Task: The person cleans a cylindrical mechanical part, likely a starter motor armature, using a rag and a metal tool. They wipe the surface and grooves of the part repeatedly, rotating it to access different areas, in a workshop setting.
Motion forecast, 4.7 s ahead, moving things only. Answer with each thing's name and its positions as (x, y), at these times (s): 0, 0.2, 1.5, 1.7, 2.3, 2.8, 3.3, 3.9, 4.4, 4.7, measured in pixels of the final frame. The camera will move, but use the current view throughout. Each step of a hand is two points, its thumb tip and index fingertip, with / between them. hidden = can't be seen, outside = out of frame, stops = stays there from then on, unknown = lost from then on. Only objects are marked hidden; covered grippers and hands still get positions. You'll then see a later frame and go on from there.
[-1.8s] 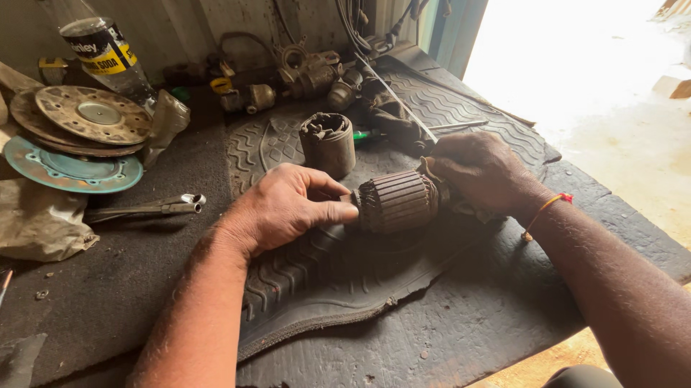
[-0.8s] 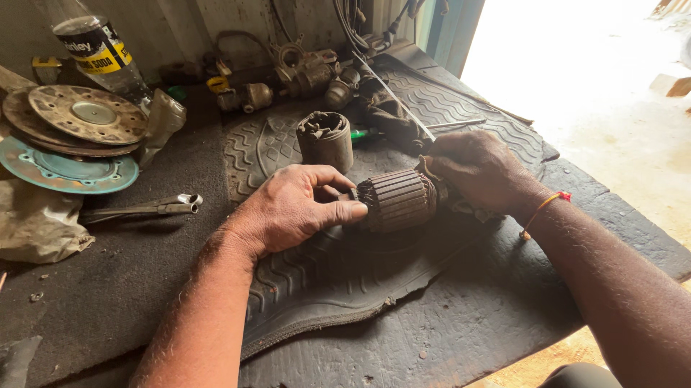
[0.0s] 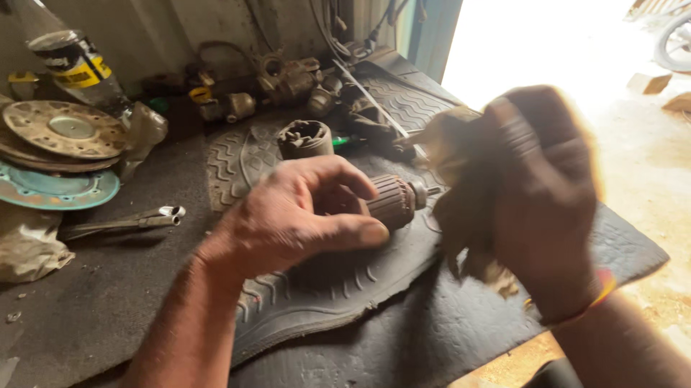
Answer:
ribbed metal motor armature: (391, 200) (389, 202) (377, 210) (375, 209) (375, 211) (383, 201) stops
dirty khaki rag: (466, 189) (352, 228) (317, 185) (297, 218) (316, 192) (312, 211) (330, 186) (326, 222) (326, 207) (333, 190)
left hand: (376, 236)/(369, 204) (353, 207)/(358, 183) (318, 177)/(311, 200) (291, 173)/(310, 195) (317, 181)/(313, 199) (309, 188)/(320, 205) (337, 192)/(332, 193) (319, 202)/(317, 233) (324, 178)/(333, 195) (334, 200)/(332, 210)
right hand: (503, 105)/(490, 111) (407, 186)/(388, 154) (379, 249)/(364, 179) (378, 245)/(363, 176) (378, 252)/(362, 182) (397, 242)/(373, 173) (387, 238)/(373, 164) (387, 241)/(371, 167) (387, 244)/(369, 170) (392, 245)/(371, 171)

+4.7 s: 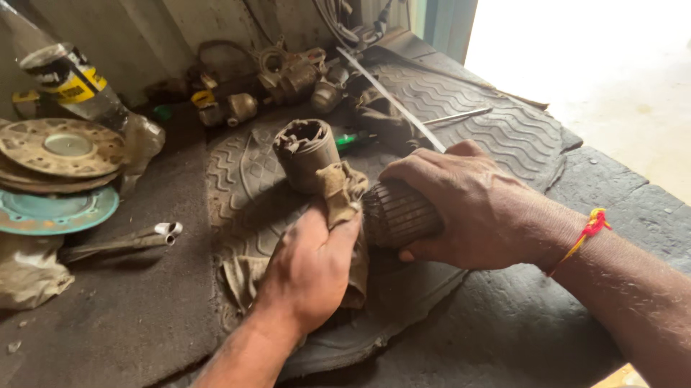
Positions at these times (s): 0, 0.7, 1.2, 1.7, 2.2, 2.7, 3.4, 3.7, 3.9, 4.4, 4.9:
ribbed metal motor armature: (399, 213) (408, 217) (395, 218) (405, 216) (400, 216) (393, 212) (414, 213) (404, 210) (399, 210) (407, 212) (396, 226)
dirty khaki rag: (343, 199) (376, 186) (353, 206) (366, 198) (347, 221) (307, 220) (383, 195) (365, 174) (347, 205) (371, 191) (332, 228)
left hand: (345, 211)/(344, 221) (386, 190)/(367, 194) (345, 169)/(337, 191) (364, 201)/(361, 202) (335, 183)/(337, 201) (284, 169)/(311, 176) (379, 207)/(367, 176) (360, 170)/(342, 172) (332, 160)/(339, 176) (372, 194)/(362, 188) (323, 162)/(339, 178)
right hand: (411, 260)/(385, 177) (405, 259)/(398, 184) (406, 259)/(377, 179) (407, 261)/(382, 178) (404, 269)/(375, 168) (403, 263)/(372, 173) (402, 255)/(406, 187) (401, 257)/(391, 172) (402, 258)/(392, 175) (402, 257)/(396, 176) (410, 273)/(381, 187)

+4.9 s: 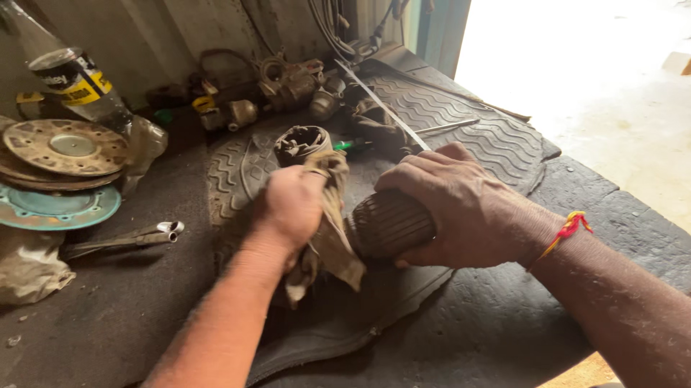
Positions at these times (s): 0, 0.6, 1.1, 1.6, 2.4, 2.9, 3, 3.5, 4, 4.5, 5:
ribbed metal motor armature: (390, 223) (392, 206) (387, 212) (397, 214) (397, 215) (406, 218) (398, 218) (399, 217) (396, 218) (384, 214) (386, 215)
dirty khaki rag: (329, 226) (330, 243) (328, 227) (364, 219) (364, 194) (384, 212) (345, 249) (369, 210) (382, 197) (314, 267) (316, 262)
left hand: (322, 164)/(336, 180) (328, 188)/(332, 209) (317, 177)/(330, 181) (363, 168)/(353, 183) (367, 182)/(353, 208) (358, 219)/(367, 196) (334, 208)/(346, 200) (358, 211)/(374, 187) (352, 192)/(364, 186) (298, 207)/(322, 202) (301, 200)/(314, 198)
right hand: (402, 266)/(377, 187) (401, 246)/(378, 168) (394, 260)/(378, 176) (392, 259)/(385, 184) (392, 261)/(379, 180) stops

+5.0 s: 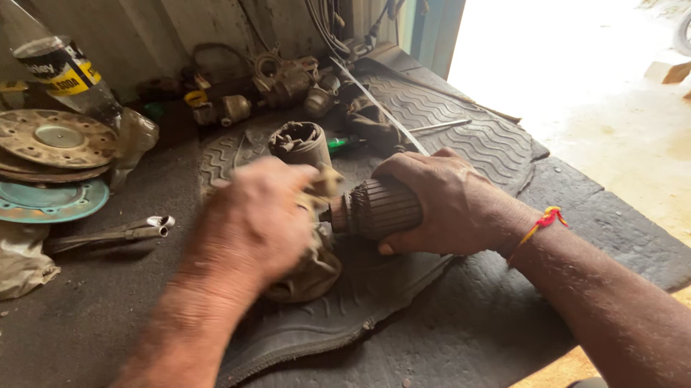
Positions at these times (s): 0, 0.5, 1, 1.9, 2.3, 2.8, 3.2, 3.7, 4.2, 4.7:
dirty khaki rag: (313, 253) (148, 171) (163, 195) (253, 232) (225, 201) (313, 220) (340, 214) (355, 210) (330, 207) (350, 212)
left hand: (300, 192)/(312, 191) (51, 75)/(84, 74) (90, 109)/(107, 113) (217, 185)/(213, 184) (187, 123)/(188, 130) (308, 168)/(321, 188) (302, 233)/(333, 211) (323, 222)/(334, 196) (339, 236)/(351, 209) (344, 240)/(347, 224)

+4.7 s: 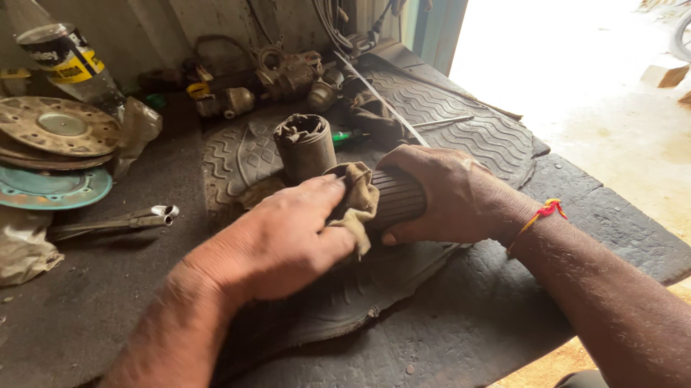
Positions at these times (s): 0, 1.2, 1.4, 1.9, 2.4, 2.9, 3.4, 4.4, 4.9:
dirty khaki rag: (355, 202) (345, 203) (357, 215) (353, 204) (362, 216) (361, 215) (360, 214) (257, 193) (347, 180)
left hand: (349, 228)/(351, 214) (333, 151)/(329, 171) (339, 176)/(332, 190) (339, 157)/(330, 179) (342, 204)/(339, 181) (341, 233)/(333, 210) (353, 241)/(336, 212) (257, 190)/(287, 184) (331, 208)/(344, 185)

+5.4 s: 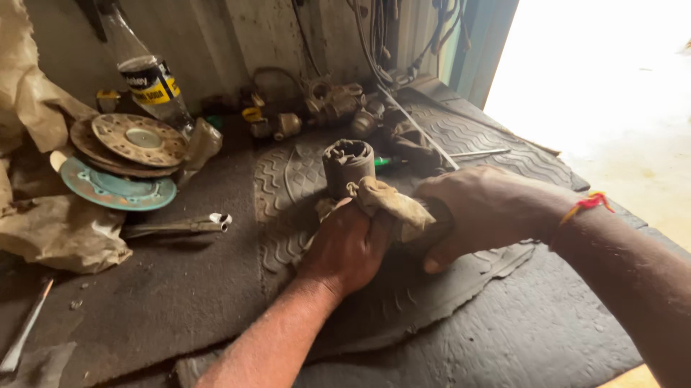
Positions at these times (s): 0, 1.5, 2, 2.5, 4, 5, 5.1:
dirty khaki rag: (389, 207) (380, 198) (354, 213) (380, 200) (360, 202) (374, 189) (364, 191)
left hand: (390, 213)/(387, 216) (383, 214)/(376, 222) (349, 186)/(362, 204) (381, 216)/(371, 221) (363, 200)/(375, 202) (374, 198)/(366, 208) (363, 194)/(367, 204)
right hand: (430, 273)/(423, 214) (424, 266)/(426, 195) (428, 272)/(425, 198) (428, 271)/(419, 192) (425, 259)/(421, 188) (424, 270)/(423, 197) (425, 270)/(424, 195)

